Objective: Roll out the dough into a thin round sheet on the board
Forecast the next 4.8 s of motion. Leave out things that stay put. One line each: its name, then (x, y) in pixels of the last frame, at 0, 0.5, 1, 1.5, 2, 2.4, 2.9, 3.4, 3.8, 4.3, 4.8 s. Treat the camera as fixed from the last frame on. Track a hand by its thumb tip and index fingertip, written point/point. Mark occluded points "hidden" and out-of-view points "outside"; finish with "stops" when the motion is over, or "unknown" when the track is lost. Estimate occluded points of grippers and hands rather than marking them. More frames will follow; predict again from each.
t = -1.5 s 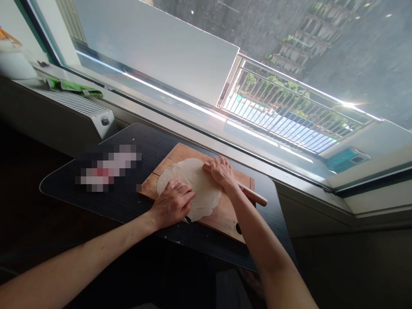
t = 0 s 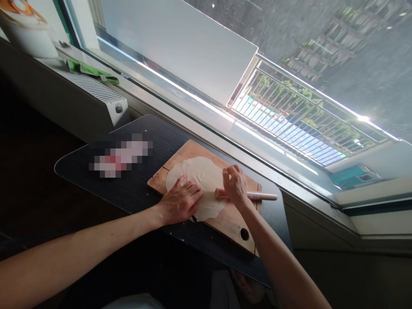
wooden rolling pin: (246, 196) (248, 194) (247, 190) (246, 188) (247, 187) (247, 190) (248, 189) (250, 193) (251, 195) (251, 193) (248, 190)
right hand: (224, 171)/(221, 175) (219, 163)/(217, 161) (221, 158)/(218, 158) (221, 157)/(221, 156) (221, 157)/(224, 155) (221, 157)/(223, 155) (221, 156)/(222, 156) (219, 162)/(220, 164) (219, 161)/(220, 163) (219, 158)/(222, 157) (218, 156)/(219, 153)

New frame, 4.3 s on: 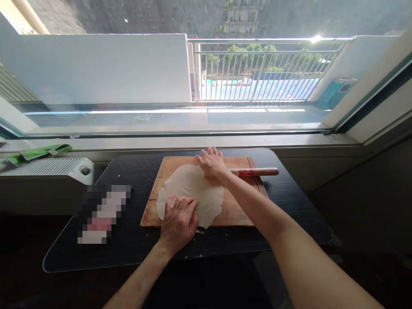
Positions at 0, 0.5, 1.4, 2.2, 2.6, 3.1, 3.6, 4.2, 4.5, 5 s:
wooden rolling pin: (242, 173) (239, 170) (237, 170) (240, 179) (240, 181) (238, 180) (238, 181) (234, 169) (233, 163) (230, 165)
left hand: (194, 210)/(199, 202) (195, 210)/(200, 202) (195, 210)/(199, 201) (195, 210)/(199, 201) (195, 211)/(201, 203) (195, 211)/(200, 203) (195, 211)/(200, 203) (190, 201)/(195, 198) (169, 180)/(163, 179) (178, 177)/(173, 180)
right hand: (196, 159)/(200, 156) (195, 158)/(196, 153) (194, 155)/(196, 149) (188, 172)/(190, 162) (186, 176)/(189, 165) (185, 173)/(188, 164) (183, 173)/(187, 165) (190, 152)/(194, 147) (212, 162)/(212, 162) unknown

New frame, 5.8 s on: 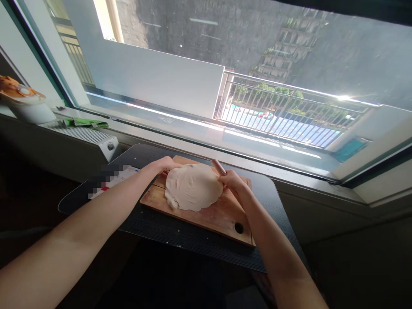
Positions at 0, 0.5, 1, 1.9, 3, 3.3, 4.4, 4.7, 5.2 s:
wooden rolling pin: (234, 189) (234, 201) (242, 204) (242, 208) (238, 209) (242, 202) (237, 202) (236, 208) (236, 208)
left hand: (186, 170)/(177, 170) (179, 171)/(177, 168) (197, 210)/(195, 210) (192, 209)/(197, 209) stops
right hand: (220, 182)/(219, 178) (218, 191)/(217, 188) (218, 194)/(224, 195) (207, 172)/(210, 170) (198, 178)/(201, 172) (206, 173)/(207, 167) (193, 177)/(197, 169) stops

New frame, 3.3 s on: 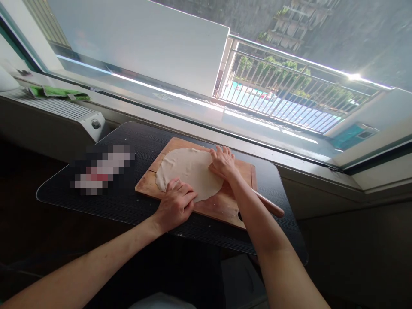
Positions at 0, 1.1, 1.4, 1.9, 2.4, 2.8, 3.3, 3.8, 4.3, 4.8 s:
wooden rolling pin: (245, 189) (242, 189) (240, 196) (240, 195) (240, 190) (238, 192) (240, 187) (238, 188) (228, 182) (229, 181)
right hand: (208, 158)/(209, 152) (194, 162)/(198, 153) (193, 162)/(196, 156) (194, 160)/(197, 154) (194, 157)/(199, 149) (190, 160)/(194, 152) (197, 154)/(202, 148) (203, 158)/(207, 165) (185, 150)/(190, 152) (185, 150)/(190, 144)

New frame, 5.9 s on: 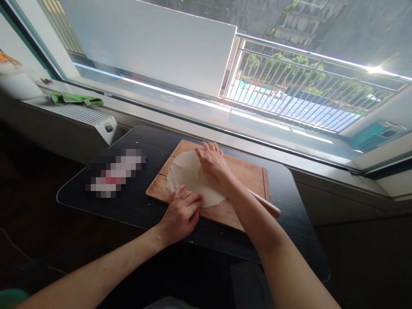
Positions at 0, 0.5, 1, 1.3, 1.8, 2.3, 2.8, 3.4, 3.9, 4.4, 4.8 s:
wooden rolling pin: (239, 185) (238, 189) (236, 192) (239, 185) (238, 188) (237, 189) (234, 193) (234, 185) stops
right hand: (201, 149)/(203, 144) (192, 154)/(195, 147) (187, 160)/(191, 150) (205, 147)/(205, 146) (199, 154)/(200, 149) (195, 151)/(199, 146) (188, 156)/(193, 150) (193, 154)/(195, 147) (198, 151)/(201, 143) (201, 148)/(203, 146) (201, 148)/(202, 145)

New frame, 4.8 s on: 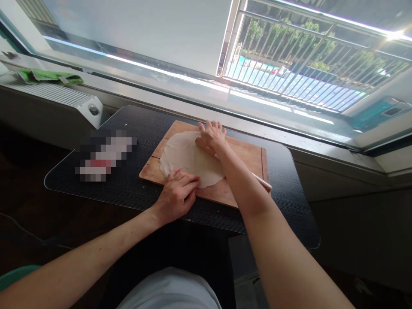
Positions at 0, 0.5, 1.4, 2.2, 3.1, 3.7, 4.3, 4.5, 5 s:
wooden rolling pin: (232, 164) (231, 168) (233, 165) (237, 158) (240, 157) (240, 157) (240, 154) (240, 150) (240, 149)
right hand: (197, 129)/(198, 127) (187, 136)/(189, 129) (195, 128)/(197, 124) (213, 147)/(214, 144) (193, 139)/(198, 138) (192, 140)/(196, 135) (194, 132)/(198, 129) (198, 126)/(201, 121) (199, 128)/(201, 120)

